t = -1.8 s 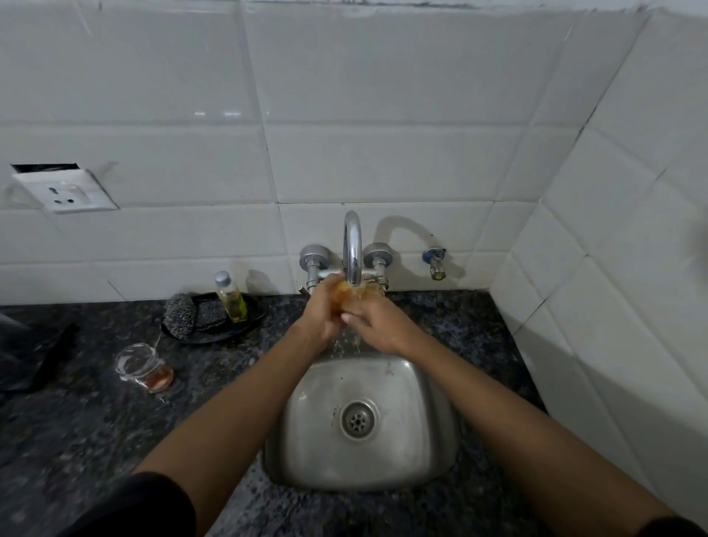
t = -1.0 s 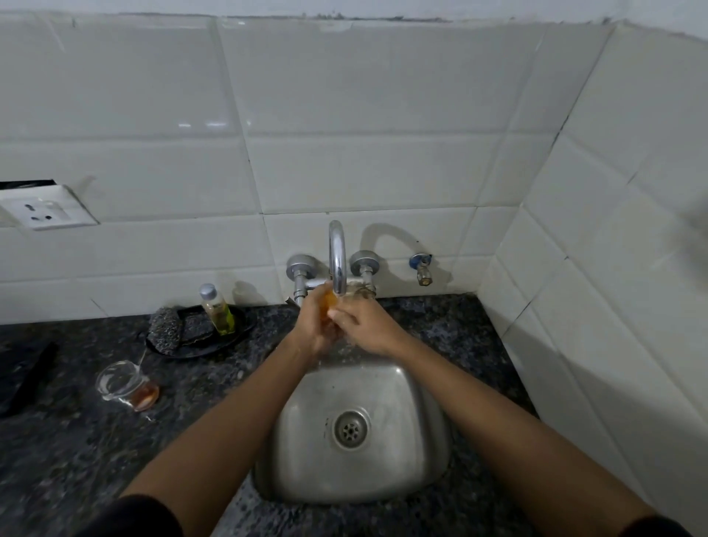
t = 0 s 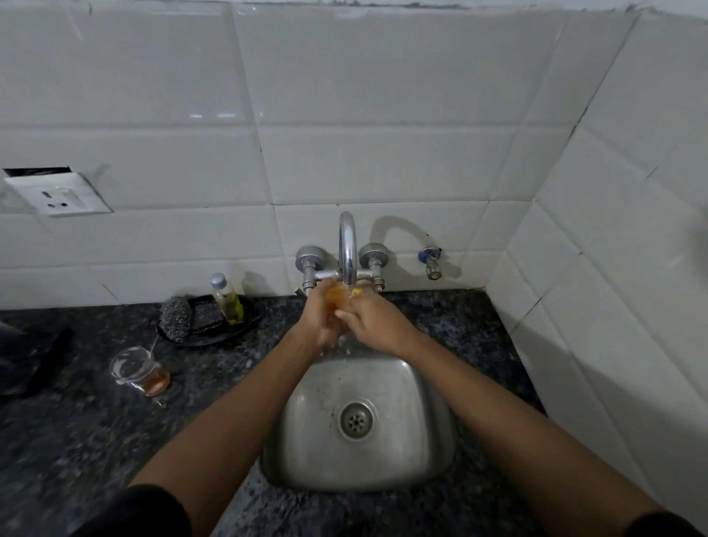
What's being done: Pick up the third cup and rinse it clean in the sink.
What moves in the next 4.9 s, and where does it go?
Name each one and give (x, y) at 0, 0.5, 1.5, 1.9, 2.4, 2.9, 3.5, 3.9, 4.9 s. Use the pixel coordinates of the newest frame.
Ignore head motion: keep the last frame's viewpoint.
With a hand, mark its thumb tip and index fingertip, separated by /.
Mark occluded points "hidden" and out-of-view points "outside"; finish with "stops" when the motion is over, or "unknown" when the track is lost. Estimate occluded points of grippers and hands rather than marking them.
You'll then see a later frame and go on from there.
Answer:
clear drinking glass: (344, 297) (345, 298) (330, 313) (334, 304) (341, 309) (339, 310) (335, 306) (341, 308) (339, 312)
left hand: (341, 279)/(363, 288) (339, 278)/(363, 293) (337, 294)/(315, 286) (336, 279)/(332, 282) (330, 282)/(344, 290) (327, 280)/(349, 296) (320, 280)/(343, 290) (329, 279)/(349, 292) (333, 281)/(349, 297)
right hand: (338, 310)/(343, 313) (338, 322)/(334, 319) (356, 321)/(360, 329) (348, 325)/(347, 290) (357, 300)/(350, 285) (353, 306)/(345, 302) (359, 300)/(349, 297) (357, 302)/(347, 297) (349, 307)/(344, 301)

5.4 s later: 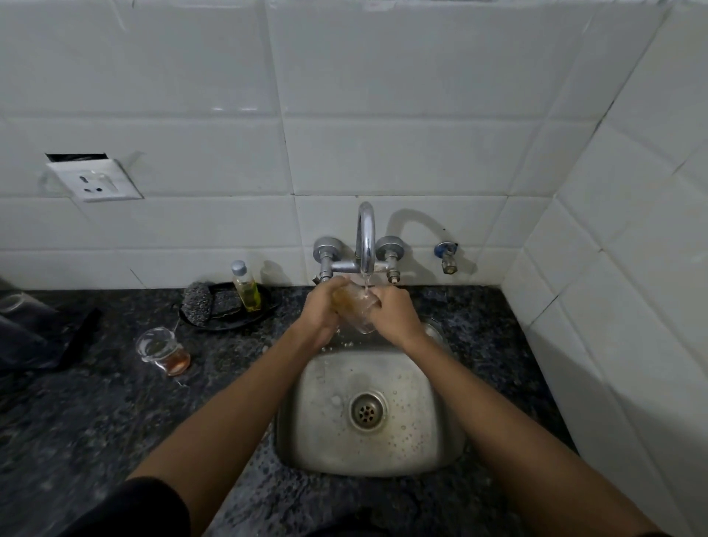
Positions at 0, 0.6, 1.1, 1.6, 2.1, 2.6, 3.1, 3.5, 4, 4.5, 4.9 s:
clear drinking glass: (355, 304) (360, 306) (373, 312) (375, 308) (371, 311) (374, 305) (370, 305) (372, 308) (377, 305) (360, 312) (363, 305)
left hand: (351, 282)/(353, 286) (362, 291)/(362, 271) (355, 321)/(368, 285) (364, 319)/(363, 291) (359, 321)/(364, 296) (362, 316)/(364, 293) (363, 315)/(366, 291) (365, 313)/(366, 290) (371, 316)/(374, 287) (358, 287)/(377, 300) (347, 298)/(370, 300)
right hand: (364, 303)/(363, 310) (351, 329)/(359, 313) (367, 334)/(377, 293) (357, 319)/(377, 302) (363, 328)/(367, 292) (355, 318)/(372, 291) (367, 324)/(371, 284) (368, 328)/(370, 287) (360, 316)/(377, 288) (376, 333)/(358, 299) (357, 327)/(358, 314)

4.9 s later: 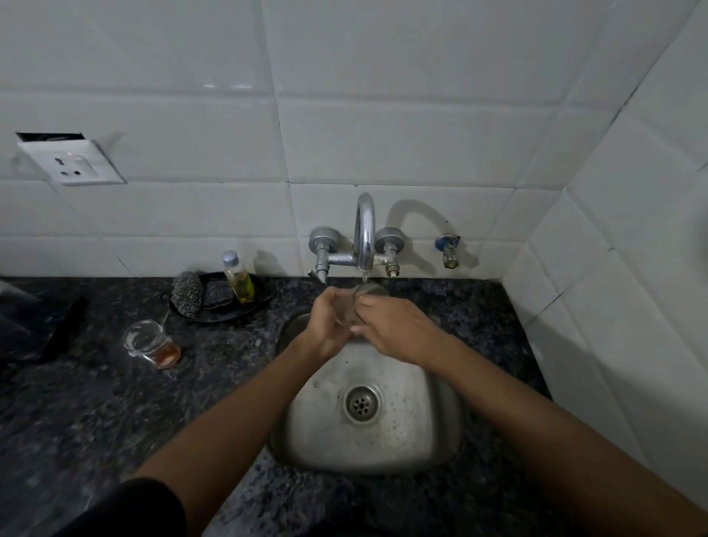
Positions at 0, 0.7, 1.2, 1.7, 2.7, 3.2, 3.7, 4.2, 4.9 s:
clear drinking glass: (361, 301) (359, 290) (356, 304) (361, 290) (355, 293) (354, 300) (351, 307) (346, 304) (359, 311)
left hand: (344, 293)/(368, 296) (352, 287)/(368, 285) (353, 291)/(372, 297) (351, 285)/(371, 286) (350, 281)/(370, 286) (341, 292)/(365, 296) (349, 290)/(369, 301) (342, 284)/(356, 292) (329, 274)/(318, 279)
right hand: (354, 326)/(355, 312) (349, 316)/(353, 307) (369, 314)/(369, 311) (348, 314)/(361, 306) (362, 312)/(356, 300) (354, 319)/(358, 312) (362, 324)/(350, 315) (343, 318)/(352, 313) (344, 339)/(366, 310)

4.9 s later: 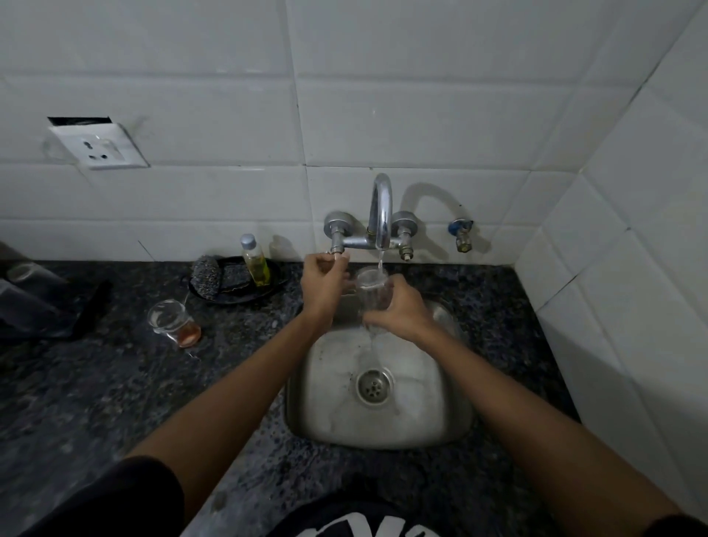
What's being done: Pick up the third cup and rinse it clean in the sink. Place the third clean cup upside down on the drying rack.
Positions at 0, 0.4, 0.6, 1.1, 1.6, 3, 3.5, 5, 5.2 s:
clear drinking glass: (374, 291) (378, 286) (379, 285) (383, 283) (383, 283) (265, 293) (62, 276) stops
left hand: (345, 254)/(334, 260) (342, 261)/(335, 253) (336, 266)/(337, 255) (336, 267)/(337, 256) (338, 286)/(333, 262) (206, 340)/(198, 324) (44, 360)/(27, 355) (45, 368)/(20, 363) (95, 365)/(78, 353)
right hand: (360, 317)/(380, 290) (360, 310)/(374, 274) (360, 308)/(375, 274) (361, 303)/(380, 271) (360, 301)/(383, 271) (241, 311)/(269, 274) (39, 298)/(67, 266) (89, 302)/(98, 277) (107, 304)/(127, 296)

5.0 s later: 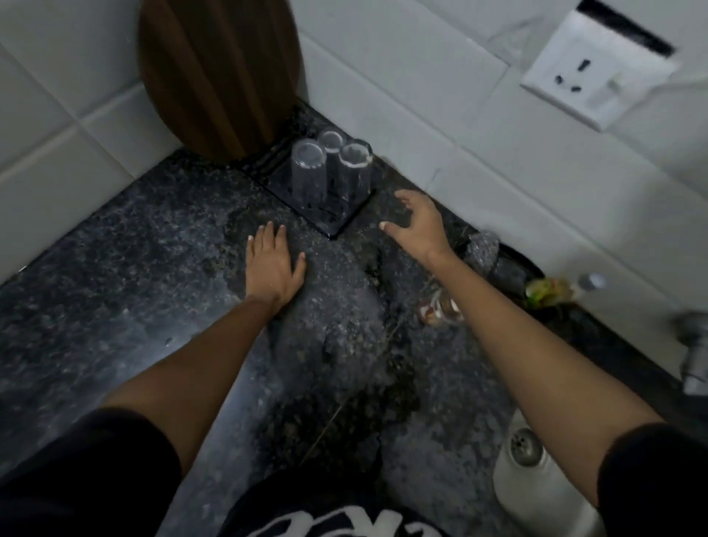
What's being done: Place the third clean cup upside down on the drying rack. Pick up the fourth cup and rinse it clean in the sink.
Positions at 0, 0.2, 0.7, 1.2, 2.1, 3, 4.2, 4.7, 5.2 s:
clear drinking glass: (441, 309) (441, 309) (451, 317) (662, 463) outside outside outside outside outside
metal tap lever handle: (697, 396) (697, 396) (697, 396) (697, 396) (704, 390) outside stops
left hand: (301, 254)/(279, 230) (349, 290)/(332, 259) (395, 348)/(385, 309) (591, 415)/(583, 371) (693, 377)/(690, 395) outside outside outside outside
right hand: (380, 224)/(395, 197) (419, 259)/(428, 251) (444, 334)/(459, 296) (652, 487)/(698, 457) outside outside outside outside outside

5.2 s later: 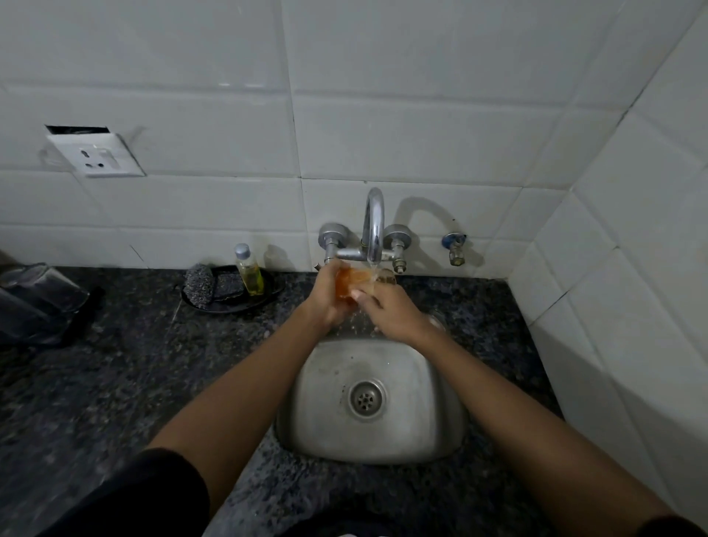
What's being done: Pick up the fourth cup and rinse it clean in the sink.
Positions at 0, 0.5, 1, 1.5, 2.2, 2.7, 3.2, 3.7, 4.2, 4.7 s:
clear drinking glass: (358, 282) (361, 279) (364, 282) (362, 287) (358, 288) (357, 287) (363, 299) (351, 279) (356, 282) (361, 289)
left hand: (350, 267)/(361, 275) (351, 259)/(367, 270) (361, 263)/(373, 275) (358, 271)/(366, 278) (355, 276)/(363, 284) (346, 271)/(372, 283) (353, 275)/(344, 280) (357, 267)/(340, 251) (353, 243)/(374, 259) (357, 255)/(372, 272)
right hand: (354, 294)/(354, 298) (357, 303)/(347, 292) (358, 302)/(359, 301) (355, 308)/(349, 305) (349, 306)/(349, 310) (352, 302)/(351, 300) (360, 316)/(358, 310) (374, 309)/(381, 280) (380, 280)/(371, 259) (365, 296)/(356, 275)

